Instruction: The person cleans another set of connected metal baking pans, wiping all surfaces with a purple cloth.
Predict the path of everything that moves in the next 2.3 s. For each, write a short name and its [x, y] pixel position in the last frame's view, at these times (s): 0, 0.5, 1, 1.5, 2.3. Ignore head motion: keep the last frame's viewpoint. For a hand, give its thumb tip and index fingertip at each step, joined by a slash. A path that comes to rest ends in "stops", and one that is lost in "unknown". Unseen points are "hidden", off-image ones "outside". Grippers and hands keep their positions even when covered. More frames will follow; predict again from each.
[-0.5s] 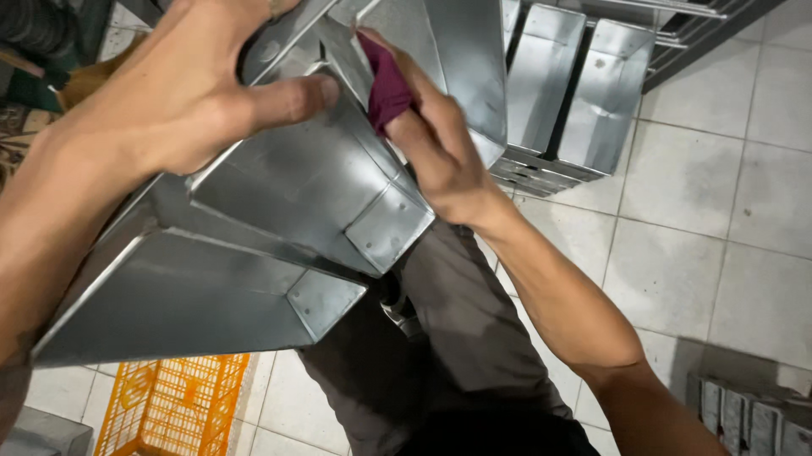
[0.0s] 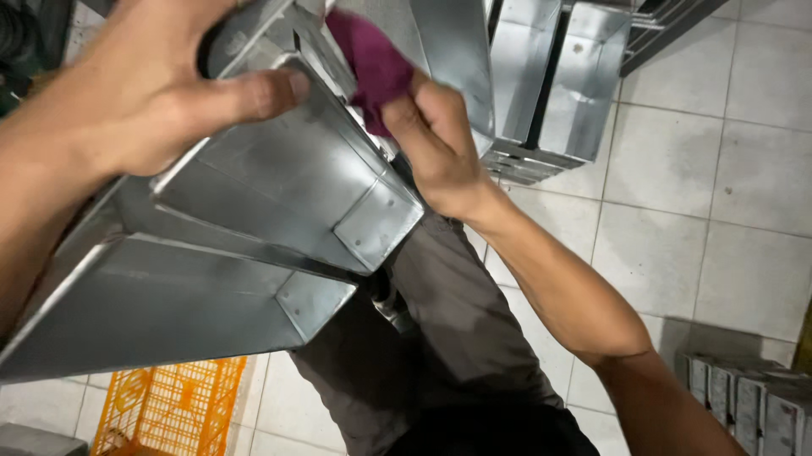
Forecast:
set of connected metal baking pans: [288, 168] [318, 151] [319, 144] [317, 150] [326, 155]
purple cloth: [372, 66] [423, 19] outside [458, 7] [487, 141]
right hand: [389, 110]/[384, 134] [433, 71]/[405, 50] [441, 21]/outside [539, 84]/[491, 60] [522, 190]/[476, 161]

